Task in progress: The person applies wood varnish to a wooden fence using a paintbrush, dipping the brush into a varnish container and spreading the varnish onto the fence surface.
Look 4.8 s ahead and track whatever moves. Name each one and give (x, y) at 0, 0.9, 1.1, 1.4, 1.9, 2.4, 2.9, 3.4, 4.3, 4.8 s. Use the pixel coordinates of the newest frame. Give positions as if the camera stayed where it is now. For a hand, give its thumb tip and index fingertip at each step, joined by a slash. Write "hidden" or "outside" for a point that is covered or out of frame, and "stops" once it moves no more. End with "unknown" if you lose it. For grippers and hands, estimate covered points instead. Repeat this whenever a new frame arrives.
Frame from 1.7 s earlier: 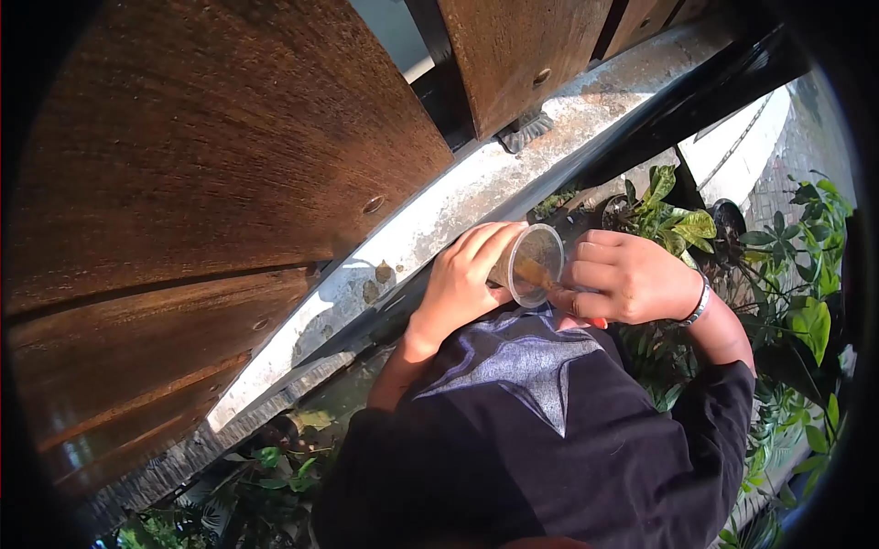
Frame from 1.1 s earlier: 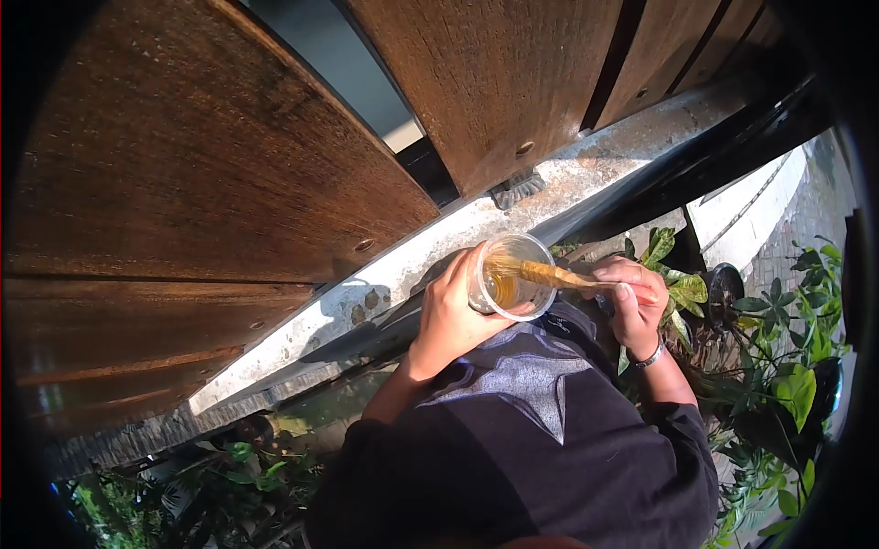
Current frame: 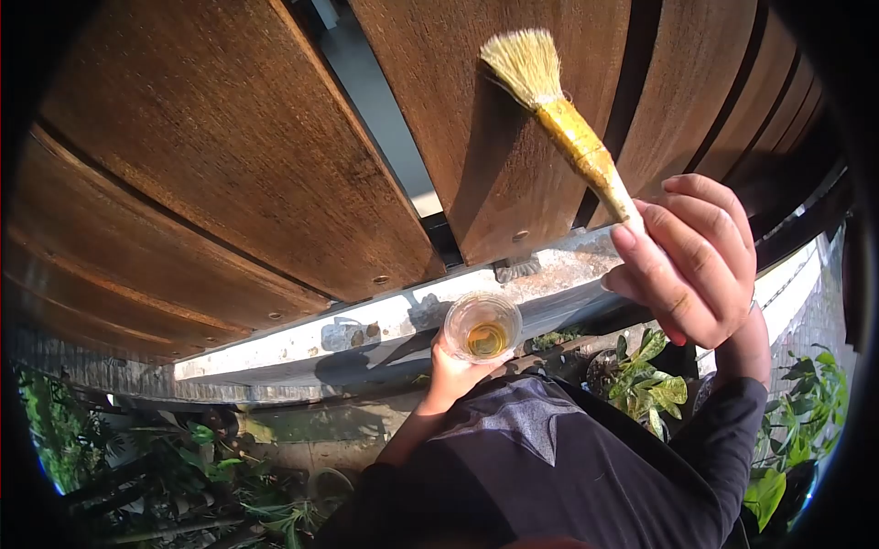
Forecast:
clear plastic cup of varnish: (482, 329) (444, 343) (445, 343) (458, 343) (453, 346) (457, 346) (463, 348) (449, 356) (443, 356) (435, 349)
paintbrush with red-tipped handle: (593, 165) (557, 257) (545, 304) (629, 226) (578, 292) (594, 283) (660, 242) (533, 299) (654, 99) (524, 298)
left hand: (509, 353)/(479, 307) (475, 368)/(439, 324) (475, 368)/(443, 324) (486, 371)/(453, 319) (481, 375)/(448, 327) (483, 373)/(452, 327) (491, 376)/(459, 326) (480, 383)/(442, 330) (471, 381)/(436, 340) (463, 373)/(433, 330)
right hand: (609, 288)/(622, 241) (579, 307)/(575, 298) (571, 340)/(560, 325) (622, 304)/(637, 272) (595, 327)/(591, 312) (598, 320)/(603, 300) (645, 311)/(664, 284) (549, 333)/(543, 315) (661, 200)/(695, 126) (566, 344)/(560, 328)

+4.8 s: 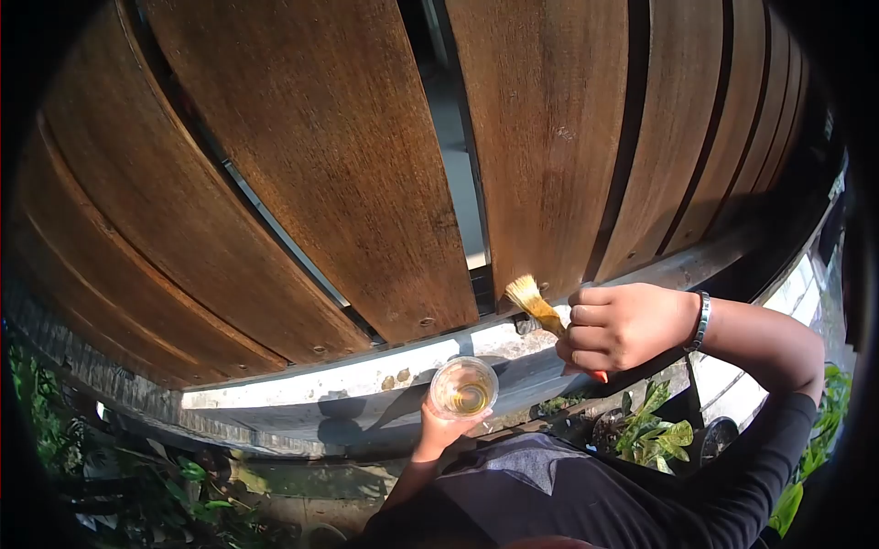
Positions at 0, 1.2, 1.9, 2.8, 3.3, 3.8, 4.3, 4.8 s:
clear plastic cup of varnish: (464, 388) (461, 386) (459, 390) (440, 399) (449, 392) stops
paintbrush with red-tipped handle: (552, 323) (675, 149) (626, 284) (546, 312) (566, 246) (589, 113) hidden outside
left hand: (490, 410)/(464, 372) (486, 409)/(463, 369) (483, 411)/(464, 373) (466, 419)/(442, 382) (473, 415)/(449, 375) (472, 414)/(446, 372) (476, 413)/(443, 371) (474, 407)/(440, 366)
right hand: (586, 357)/(581, 342) (697, 180)/(692, 142) (646, 306)/(641, 285) (573, 330)/(558, 315) unknown

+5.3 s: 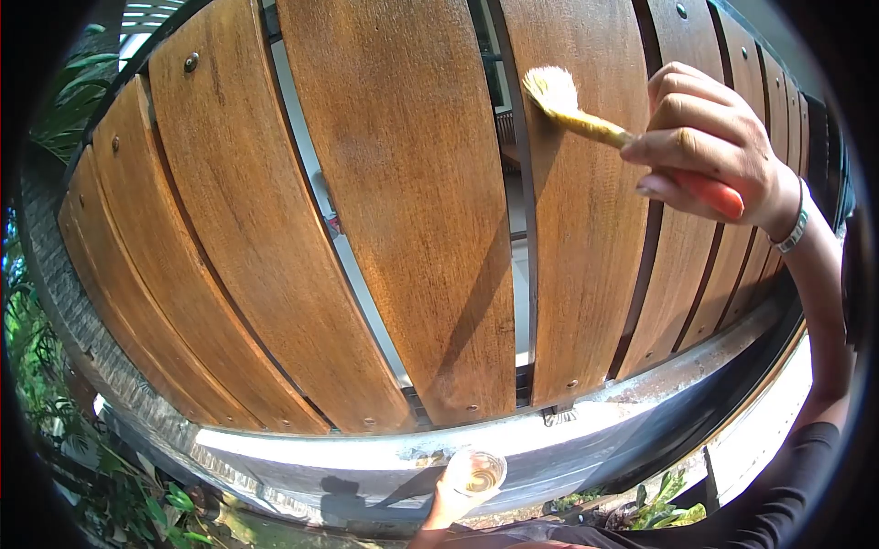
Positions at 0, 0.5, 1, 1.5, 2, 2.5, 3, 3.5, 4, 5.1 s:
clear plastic cup of varnish: (477, 471) (477, 475) (471, 475) (489, 476) (502, 481) (472, 487) (462, 493) (461, 481) (485, 469) (507, 462)
paintbrush with red-tipped handle: (625, 140) (575, 2) (602, 29) (638, 259) (628, 249) (520, 470) (481, 496) (496, 469) (526, 457) (683, 245)
left hand: (498, 488)/(474, 453) (500, 491)/(475, 455) (495, 492)/(467, 454) (507, 497)/(489, 462) (519, 502)/(500, 464) (484, 499)/(454, 471) (469, 505)/(446, 475) (477, 493)/(446, 465) (498, 486)/(469, 454) (528, 479)/(513, 451)
right hand: (638, 166)/(637, 142) outside outside (649, 266)/(647, 247) (624, 308)/(627, 284) (536, 496)/(535, 472) (484, 507)/(482, 493) (514, 472)/(514, 466) (554, 448)/(546, 450) (696, 282)/(695, 261)

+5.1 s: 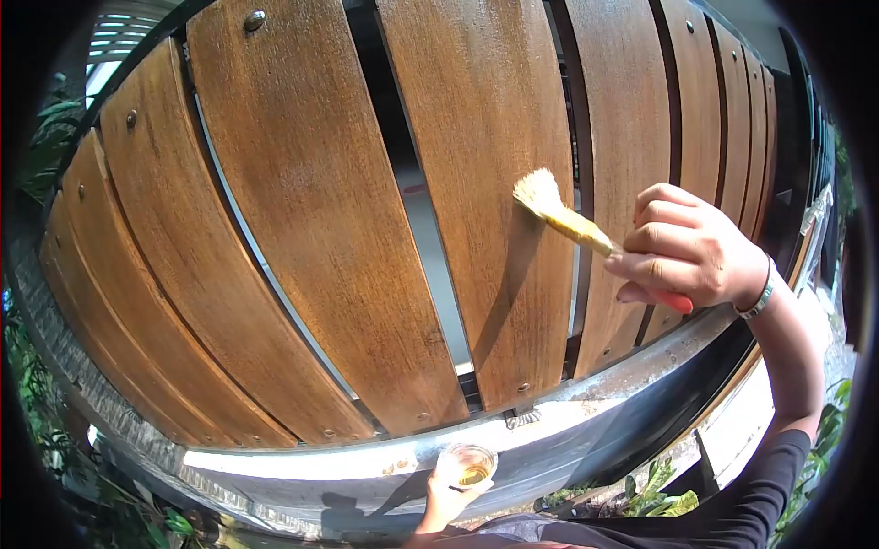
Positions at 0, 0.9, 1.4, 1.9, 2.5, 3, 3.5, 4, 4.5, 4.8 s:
paintbrush with red-tipped handle: (600, 243) (596, 258) (607, 248) (617, 238) (590, 126) (551, 36) (513, 52) (558, 41) (589, 35) (632, 331)
right hand: (622, 281)/(613, 261) (621, 290)/(615, 268) outside (622, 208)/(631, 216) outside (567, 17)/(560, 13) (528, 36)/(516, 30) unknown

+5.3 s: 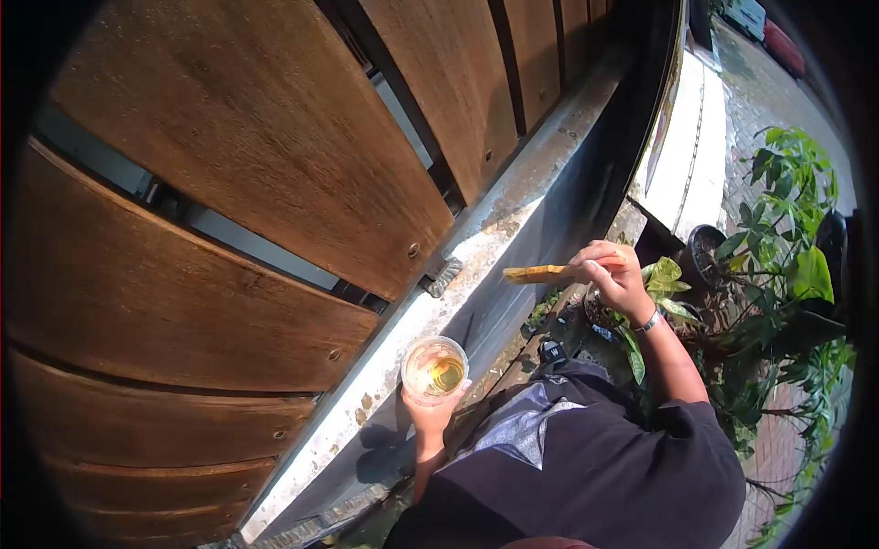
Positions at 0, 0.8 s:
clear plastic cup of varnish: (435, 371) (509, 338)
paintbrush with red-tipped handle: (563, 273) (672, 343)
left hand: (468, 382)/(431, 352) (530, 363)/(511, 309)
right hand: (583, 265)/(578, 267) (685, 355)/(680, 347)

